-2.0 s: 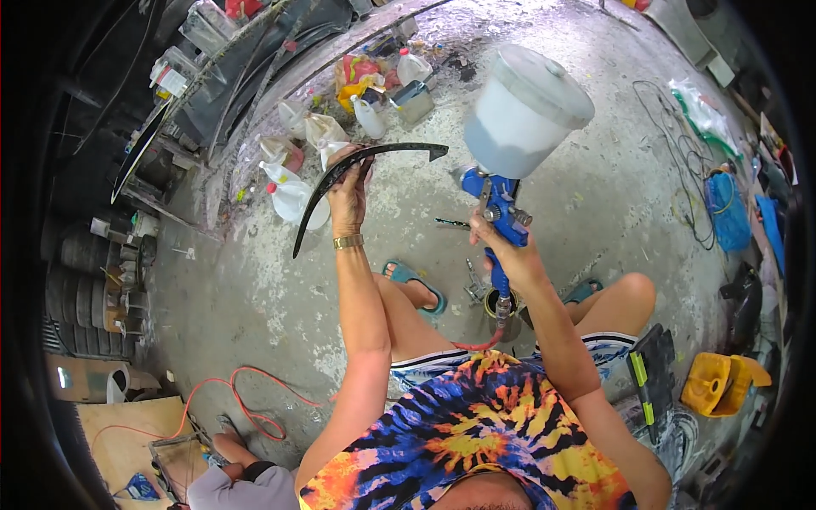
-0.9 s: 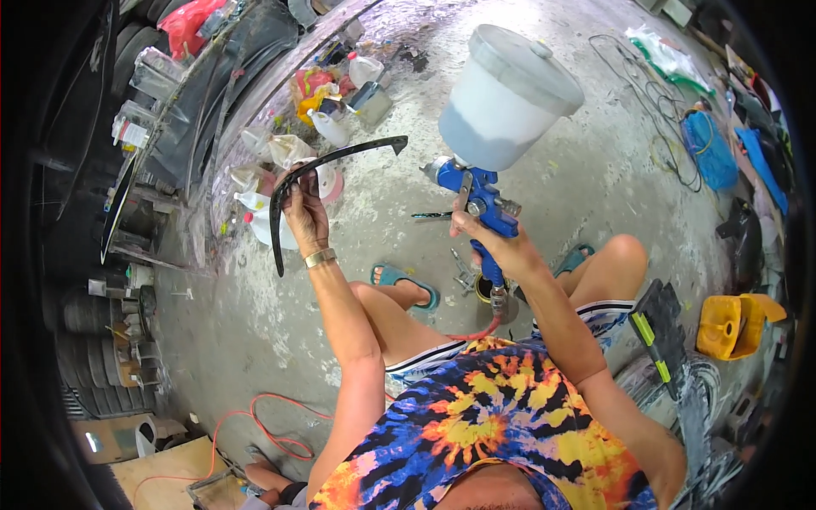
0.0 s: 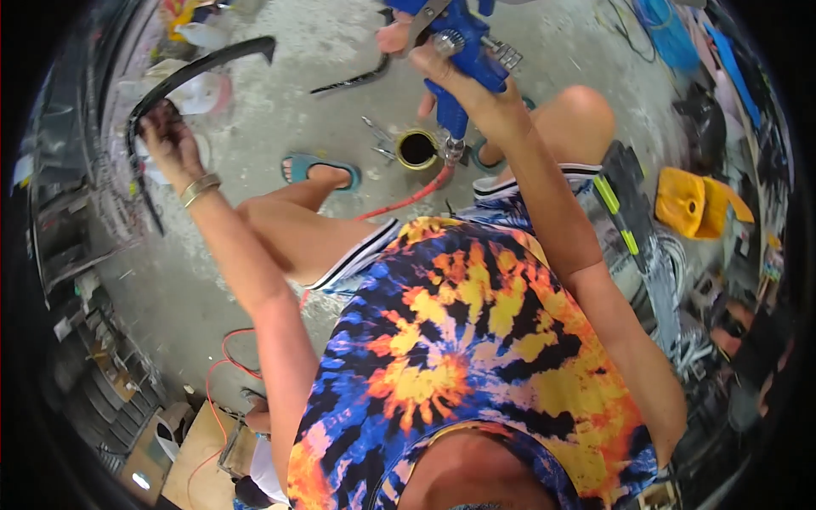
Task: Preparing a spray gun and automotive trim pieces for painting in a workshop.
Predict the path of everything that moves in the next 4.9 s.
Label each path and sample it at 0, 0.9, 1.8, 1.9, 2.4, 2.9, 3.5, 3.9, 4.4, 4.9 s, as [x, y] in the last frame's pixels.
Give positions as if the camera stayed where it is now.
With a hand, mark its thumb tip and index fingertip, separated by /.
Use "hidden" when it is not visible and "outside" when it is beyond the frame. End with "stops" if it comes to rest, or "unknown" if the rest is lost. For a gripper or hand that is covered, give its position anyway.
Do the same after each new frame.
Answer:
blue spray gun with white cup: [456, 32] [546, 67] [418, 82] [399, 76] [337, 65] [314, 82] [293, 126] [282, 143] [270, 164] [274, 160]
curved black trim piece: [150, 99] [268, 116] [274, 111] stops
round translucent cup lid: hidden [683, 24] outside outside outside [271, 36] [301, 52] [459, 65] [457, 87] [457, 87]
gold paint can: [416, 152] [416, 152] [416, 152] [416, 152] [416, 152] [416, 152] [416, 152] [416, 152] [420, 121] [403, 115]
left hand: [144, 122]/[147, 114] [270, 119]/[267, 121] [413, 82]/[349, 20] [425, 79]/[341, 4] [391, 60]/outside [362, 94]/[284, 18] [332, 128]/[267, 88] [307, 153]/[256, 132] [298, 169]/[259, 147] [297, 169]/[265, 150]
right hand: [422, 65]/[406, 53] [492, 91]/[493, 66] [408, 116]/[404, 99] [390, 127]/[389, 96] outside [338, 78]/[237, 36] [373, 93]/[285, 97] [454, 77]/[469, 47] [447, 170]/[438, 122] [433, 172]/[415, 129]

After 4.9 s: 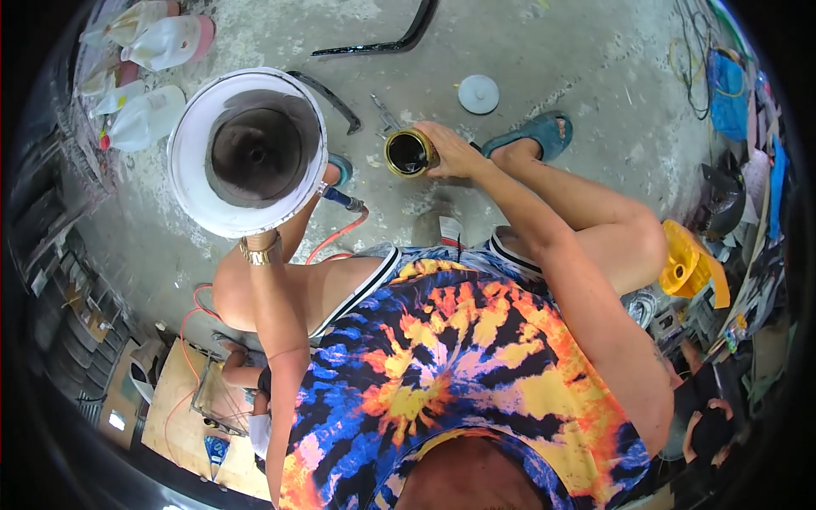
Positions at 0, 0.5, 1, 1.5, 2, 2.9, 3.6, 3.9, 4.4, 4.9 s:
blue spray gun with white cup: [265, 168] [283, 146] [327, 115] [364, 85] [371, 82] [367, 52] [364, 43] [365, 34] [366, 33] [374, 35]
gold paint can: [409, 152] [396, 131] [294, 411] [45, 312] hidden hidden hidden hidden hidden hidden
left hand: [290, 181]/[256, 154] [290, 158]/[256, 131] [348, 135]/[274, 86] [392, 105]/[318, 38] [402, 103]/[328, 29] [406, 75]/[326, 1] [408, 65]/outside [413, 56]/outside [413, 54]/outside [418, 57]/outside
right hand: [430, 171]/[418, 126] [423, 130]/[447, 74] [497, 67]/outside unknown

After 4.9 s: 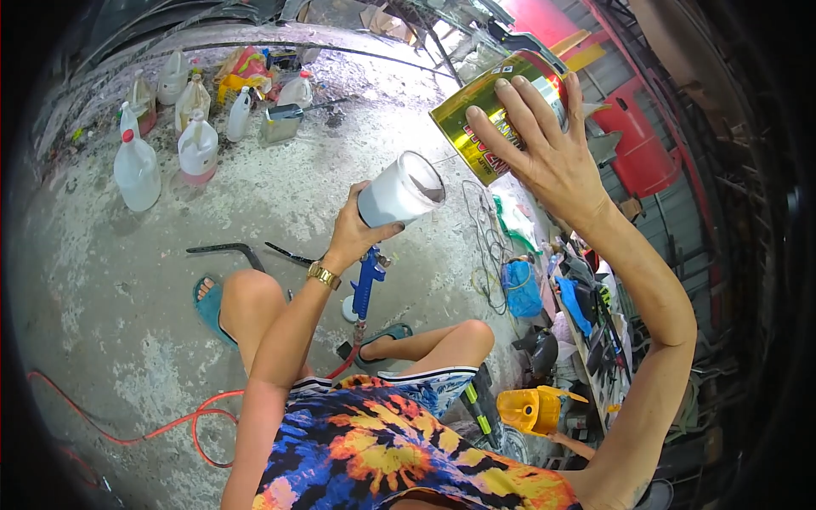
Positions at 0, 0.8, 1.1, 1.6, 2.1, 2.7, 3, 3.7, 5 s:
blue spray gun with white cup: [383, 214] [380, 213] [378, 214] [376, 215] [373, 215] [288, 278] [272, 303] [236, 282] [370, 325]
curved black trim piece: [241, 247] [241, 247] [241, 247] [241, 247] [241, 247] [241, 247] [241, 247] [241, 247] [229, 272]
gold paint can: [498, 116] [491, 122] [487, 124] [483, 125] [475, 141] [395, 247] [357, 304] [351, 323] [365, 289]
left hand: [401, 228]/[375, 186] [403, 225]/[369, 174] [403, 223]/[369, 173] [404, 222]/[368, 173] [397, 227]/[363, 178] [297, 308]/[282, 266] [268, 320]/[255, 288] [222, 298]/[219, 261] [209, 286]/[207, 260]
right hand: [522, 144]/[476, 113] [508, 151]/[463, 119] [505, 151]/[453, 120] [499, 158]/[445, 123] [490, 174]/[453, 124] [384, 263]/[405, 241] [344, 319]/[364, 298] [335, 351]/[361, 327] [346, 344]/[346, 344]

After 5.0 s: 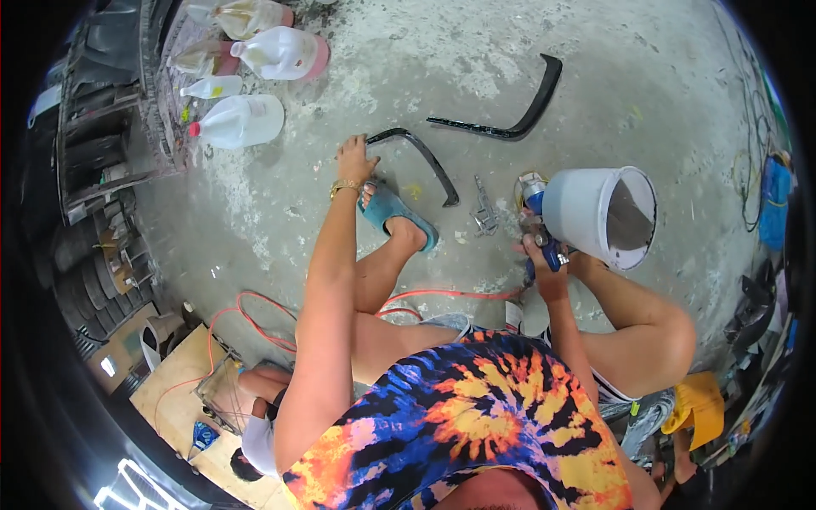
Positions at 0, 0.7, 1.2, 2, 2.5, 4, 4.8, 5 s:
blue spray gun with white cup: [561, 214] [548, 215] [516, 156] [539, 139] [474, 115] [607, 126] [621, 137] [618, 153]
curved black trim piece: [398, 131] [353, 150] [268, 101] [291, 49] [296, 49] [275, 58] [264, 68] [261, 70]
left hand: [377, 159]/[365, 135] [343, 152]/[348, 148] [261, 127]/[250, 124] [286, 79]/[266, 80] [294, 74]/[273, 76] [266, 89]/[254, 91] stops
right hand: [524, 240]/[526, 236] [517, 250]/[517, 239] [480, 228]/[478, 199] [472, 210]/[476, 186] [427, 232]/[437, 148] [532, 194]/[538, 171] [553, 210]/[542, 196] [551, 220]/[549, 192]

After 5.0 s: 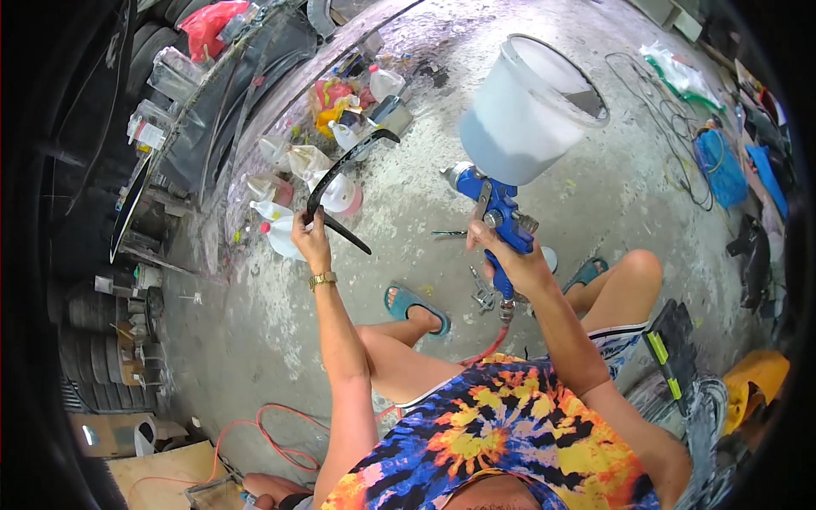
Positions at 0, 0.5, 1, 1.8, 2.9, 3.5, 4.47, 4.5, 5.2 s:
blue spray gun with white cup: [497, 185] [473, 188] [425, 204] [445, 201] [492, 190] [503, 223] [459, 264] [452, 265] [429, 286]
curved black trim piece: [318, 195] [331, 194] [347, 190] [346, 187] [316, 198] [327, 198] [330, 234] [327, 240] [323, 247]
left hand: [319, 209]/[315, 210] [329, 207]/[319, 205] [348, 199]/[336, 195] [343, 197]/[332, 195] [317, 212]/[313, 210] [336, 205]/[332, 216] [334, 246]/[331, 250] [331, 250]/[327, 254] [330, 259]/[325, 263]
right hand: [474, 228]/[476, 222] [451, 229]/[451, 225] [413, 256]/[416, 236] [429, 248]/[445, 215] [473, 235]/[476, 226] [480, 265]/[479, 251] [470, 293]/[473, 278] [464, 296]/[466, 281] [449, 306]/[450, 294]

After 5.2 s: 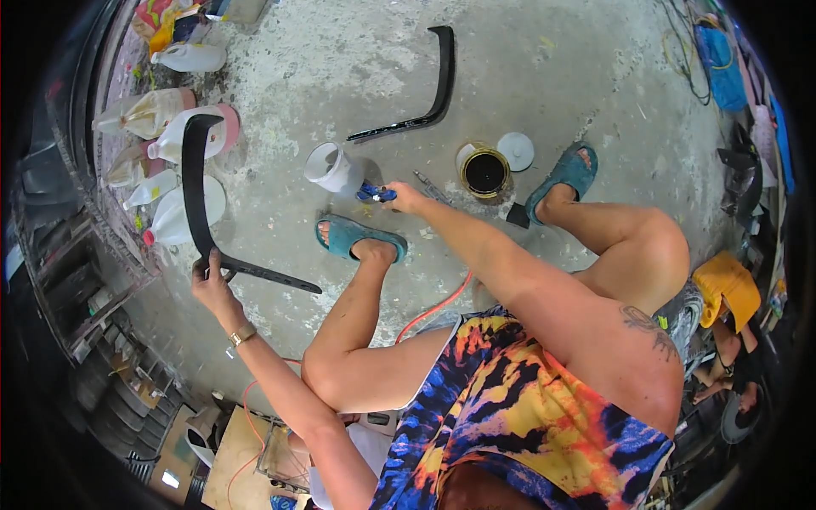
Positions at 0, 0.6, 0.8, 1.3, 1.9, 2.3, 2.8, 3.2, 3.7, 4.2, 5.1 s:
blue spray gun with white cup: [352, 184] [372, 192] [378, 190] [398, 197] [398, 197] [398, 197] [398, 197] [398, 197] hidden hidden hidden
curved black trim piece: [200, 236] [213, 227] [217, 217] [224, 207] [215, 198] [187, 121] hidden hidden hidden hidden hidden
curved black trim piece: [437, 115] [437, 115] [437, 115] [437, 115] [447, 115] [530, 58] [748, 212] [735, 296] [775, 269] hidden hidden
left hand: [214, 249]/[213, 252] [223, 234]/[222, 240] [228, 227]/[229, 233] [235, 219]/[234, 225] [229, 218]/[225, 220] [187, 150]/[179, 155] unknown
right hand: [383, 205]/[380, 187] [405, 220]/[405, 208] [420, 216]/[417, 205] [416, 195]/[415, 191] [445, 96]/[468, 96] [522, 50]/[532, 54] [744, 192]/[739, 193] [740, 282]/[728, 281] [778, 269]/[767, 272] unknown

